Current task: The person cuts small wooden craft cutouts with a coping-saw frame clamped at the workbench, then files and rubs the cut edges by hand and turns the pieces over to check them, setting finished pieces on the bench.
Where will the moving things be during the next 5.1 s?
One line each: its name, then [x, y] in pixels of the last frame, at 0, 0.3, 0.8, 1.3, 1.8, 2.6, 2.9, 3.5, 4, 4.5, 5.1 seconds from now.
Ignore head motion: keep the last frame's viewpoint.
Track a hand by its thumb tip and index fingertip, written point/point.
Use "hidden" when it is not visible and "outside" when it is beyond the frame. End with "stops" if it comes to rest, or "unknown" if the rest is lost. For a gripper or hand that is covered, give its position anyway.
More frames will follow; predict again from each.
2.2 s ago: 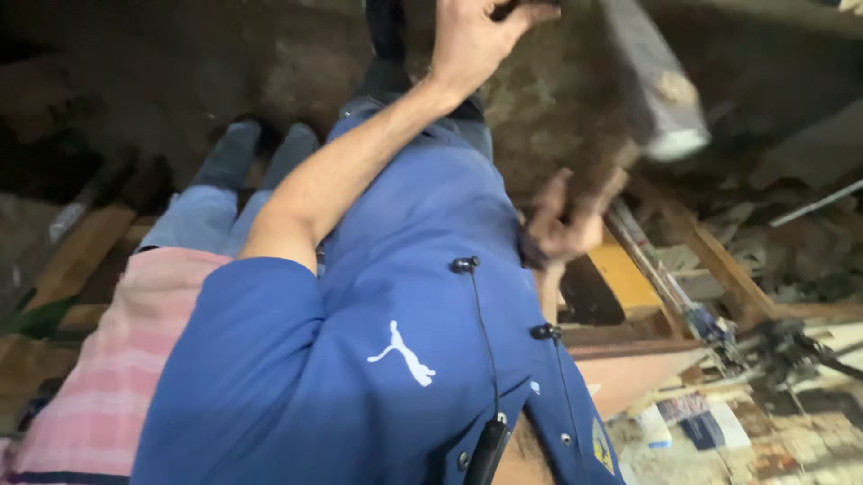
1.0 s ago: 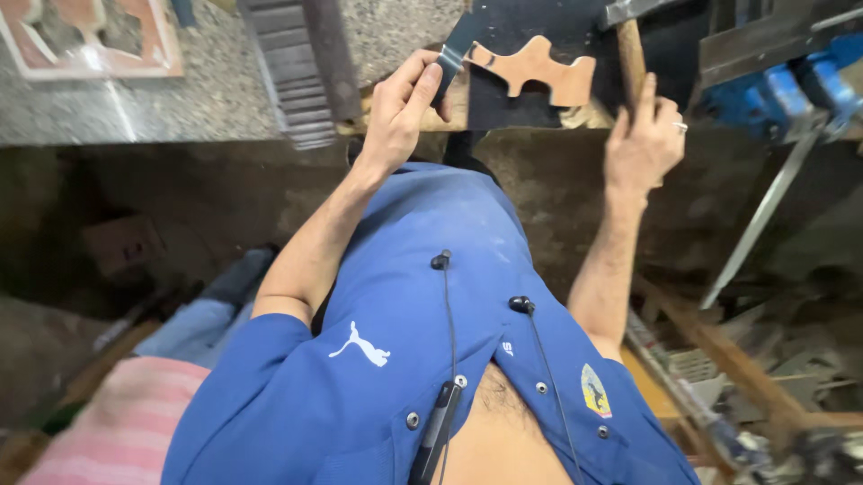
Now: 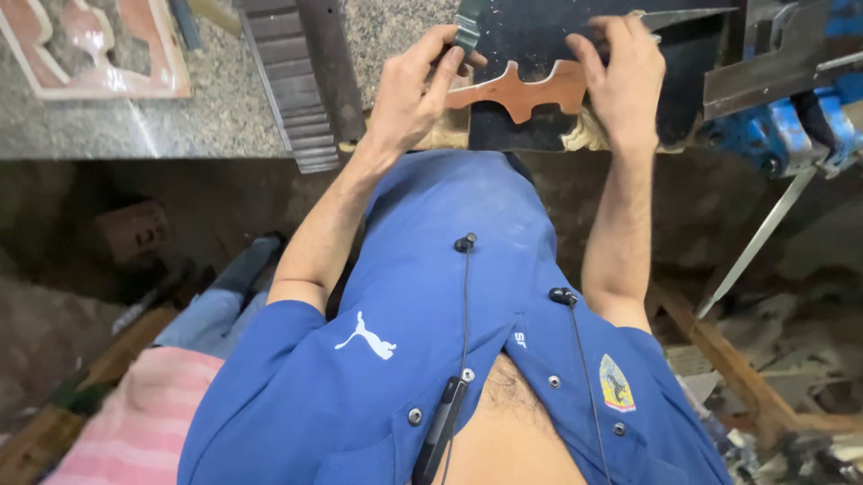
bent dark metal strip: [467, 30] [471, 38] [502, 35] [502, 62] [441, 29] [495, 39] [510, 44] [572, 53] [576, 59] [574, 68] [544, 77]
brown cross-shaped wooden cutout: [518, 92] [516, 92] [534, 73] [544, 61] [527, 52] [519, 62] [534, 71] [587, 94] [590, 98] [585, 104] [571, 100]
left hand: [457, 52]/[467, 37] [466, 53]/[469, 32] [509, 54]/[506, 41] [517, 67]/[514, 49] [451, 26]/[448, 13] [500, 79]/[492, 60] [511, 98]/[509, 56] [533, 125]/[545, 75] [534, 130]/[550, 81] [532, 136]/[549, 91] [531, 129]/[534, 87]
right hand: [568, 50]/[587, 37] [511, 124]/[513, 81] [530, 78]/[582, 52] [531, 76]/[547, 46] [499, 89]/[537, 36] [520, 80]/[521, 54] [540, 91]/[542, 62] [571, 110]/[588, 88] [576, 117]/[591, 91] [566, 128]/[587, 99] [557, 122]/[575, 97]

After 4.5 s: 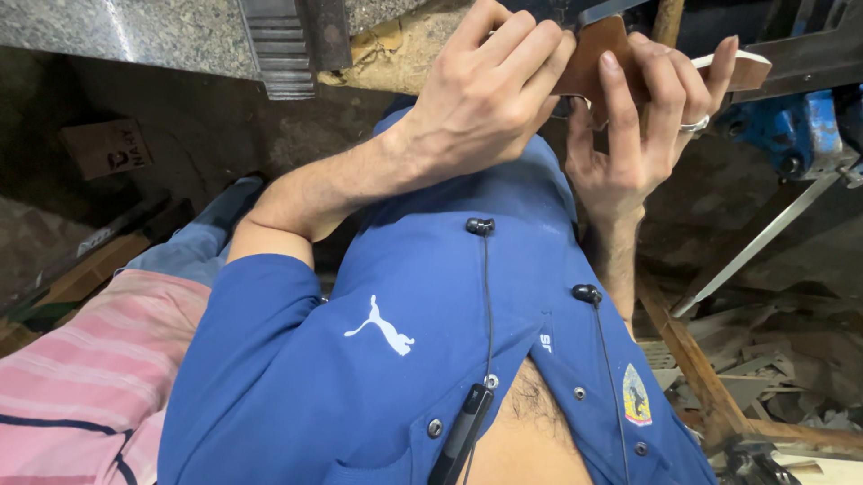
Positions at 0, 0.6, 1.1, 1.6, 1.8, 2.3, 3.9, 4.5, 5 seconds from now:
wooden-handled hammer: [667, 24] [667, 24] [667, 24] [667, 24] [662, 55] [711, 150] [753, 304] [779, 299] [754, 310]
bent dark metal strip: [593, 13] [557, 24] [487, 15] [535, 58] [530, 50] [565, 47] [614, 191] [628, 191] [639, 201]
brown cross-shaped wooden cutout: [599, 59] [584, 57] [545, 64] stops
left hand: [533, 93]/[559, 38] [534, 87]/[545, 35] outside/[480, 11] [528, 63]/[527, 65] [534, 65]/[536, 63] [564, 62]/[572, 59] [631, 181]/[619, 177] [645, 181]/[633, 180] [662, 198]/[651, 201]
right hand: [574, 89]/[602, 56] [565, 83]/[590, 53] [556, 41]/outside [561, 21]/[559, 9] [631, 43]/[660, 18] [628, 155]/[670, 128] [613, 258]/[663, 277] [625, 242]/[672, 252] [628, 258]/[667, 276]

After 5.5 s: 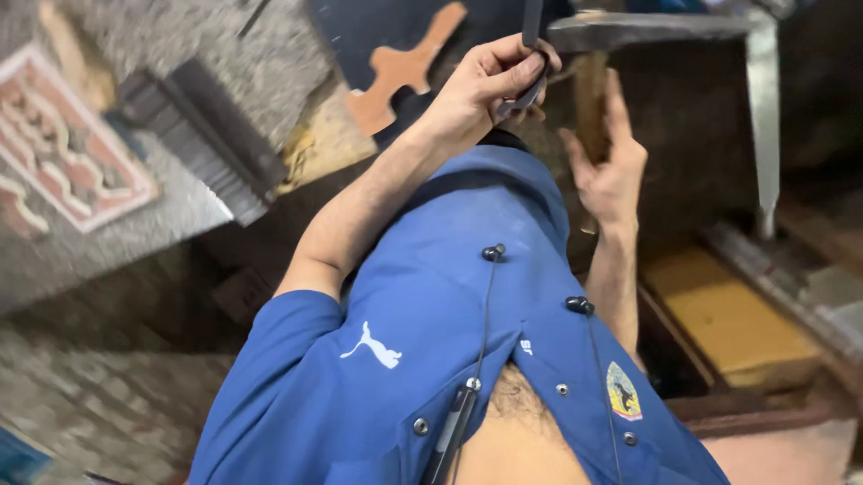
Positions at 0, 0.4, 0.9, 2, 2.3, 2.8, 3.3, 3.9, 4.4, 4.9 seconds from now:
wooden-handled hammer: [591, 94] [463, 33] [364, 55] stops
bent dark metal strip: [531, 51] [433, 58] [351, 49] [398, 46] [401, 39] [405, 48] [406, 56] [413, 60] [417, 59] [422, 96]
brown cross-shaped wooden cutout: [401, 70] [401, 70] [373, 76] [349, 78] [300, 101] [304, 120] [310, 124] [320, 122] [330, 117] [250, 114]
left hand: [537, 62]/[555, 63] [435, 76]/[453, 35] [362, 54]/[351, 38] [432, 89]/[399, 56] [428, 107]/[390, 61] [421, 131]/[387, 85] [421, 136]/[387, 89] [425, 136]/[393, 87] [428, 134]/[399, 87] [394, 112]/[424, 96]
right hand: [568, 127]/[620, 70] [540, 34]/outside [441, 77]/[421, 27] [462, 75]/[447, 22] [452, 83]/[451, 24] [465, 109]/[472, 39] [475, 115]/[474, 51] [474, 115]/[473, 48] [478, 113]/[482, 45] [521, 99]/outside

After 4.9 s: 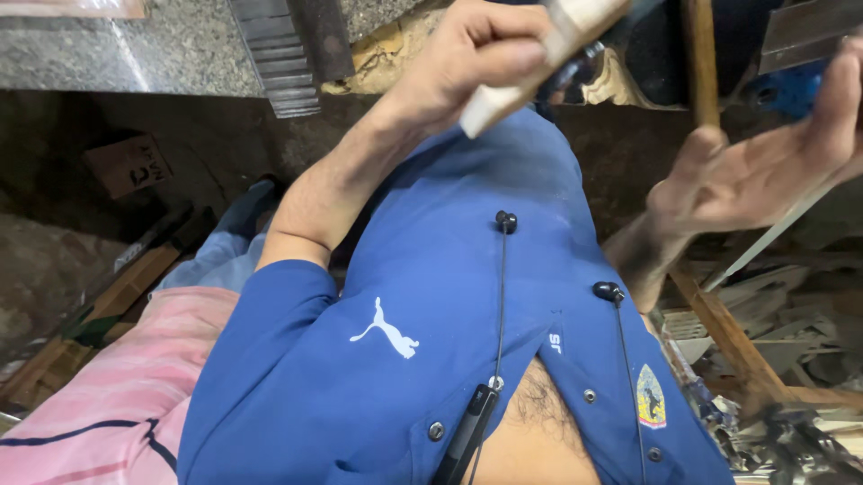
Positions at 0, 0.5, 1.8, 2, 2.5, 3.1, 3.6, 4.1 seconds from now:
bent dark metal strip: [573, 65] [600, 82] [598, 41] [594, 38] [577, 27] [570, 21] [566, 12] [584, 0]
brown cross-shaped wooden cutout: [566, 30] [565, 35] [539, 32] [537, 23] [521, 13] [510, 9] [517, 9] hidden
left hand: [543, 69]/[563, 62] [488, 72]/[573, 72] [527, 88]/[530, 45] [522, 78]/[528, 47] [501, 77]/[504, 48] [495, 74]/[492, 48] [497, 63]/[494, 17] unknown
right hand: [704, 129]/[841, 67] [617, 122]/[708, 22] [587, 76]/[592, 58] [577, 69]/[588, 51] [556, 71]/[572, 36] [551, 69]/[565, 34] [556, 45]/[564, 26] outside

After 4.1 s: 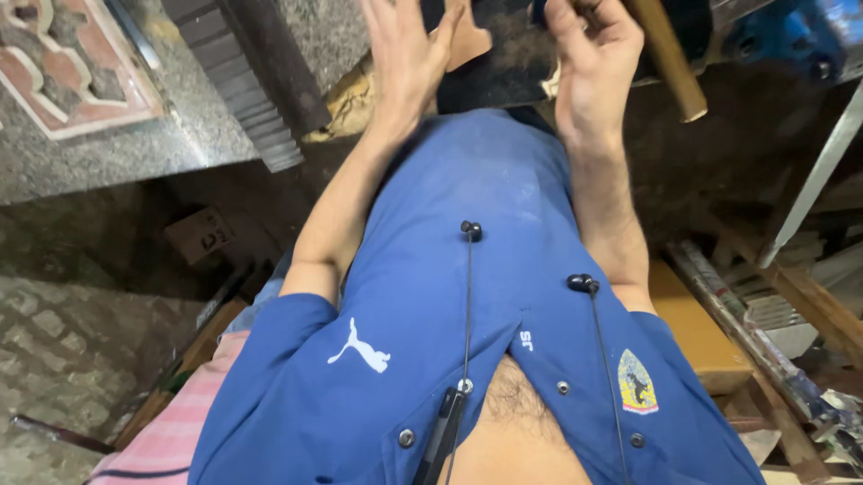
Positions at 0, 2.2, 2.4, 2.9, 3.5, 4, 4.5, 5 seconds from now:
wooden-handled hammer: [661, 38] outside [592, 94] [546, 47] stops
bent dark metal strip: [542, 13] outside outside [516, 3] outside outside [488, 21] [471, 39]
brown cross-shaped wooden cutout: hidden [377, 26] [377, 26] [377, 26] [427, 40] outside [316, 18] [298, 43]
right hand: [559, 7]/outside outside [584, 54]/[580, 49] [507, 42]/[522, 27] [463, 50]/[470, 29] [482, 42]/[480, 15] [484, 62]/[488, 40] [460, 96]/[475, 56]

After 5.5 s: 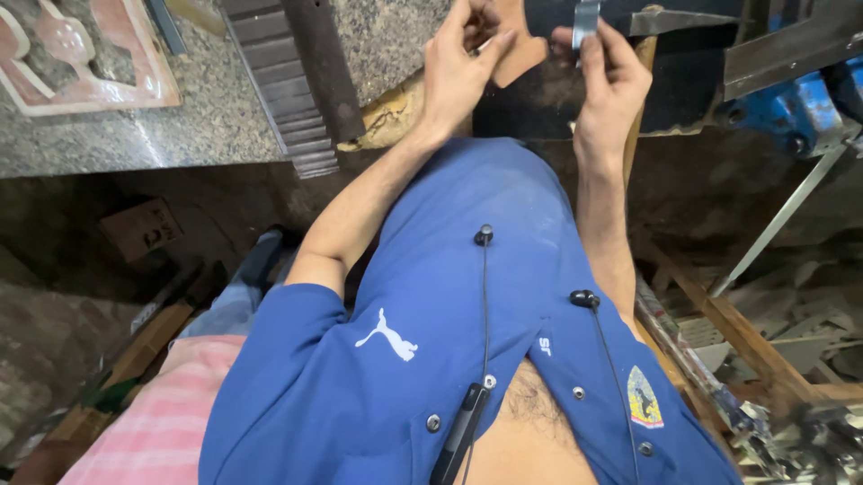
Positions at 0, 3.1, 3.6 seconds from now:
wooden-handled hammer: [645, 65] [399, 233] [422, 268]
right hand: [589, 38]/[578, 20] [401, 262]/[423, 247] [408, 274]/[437, 262]

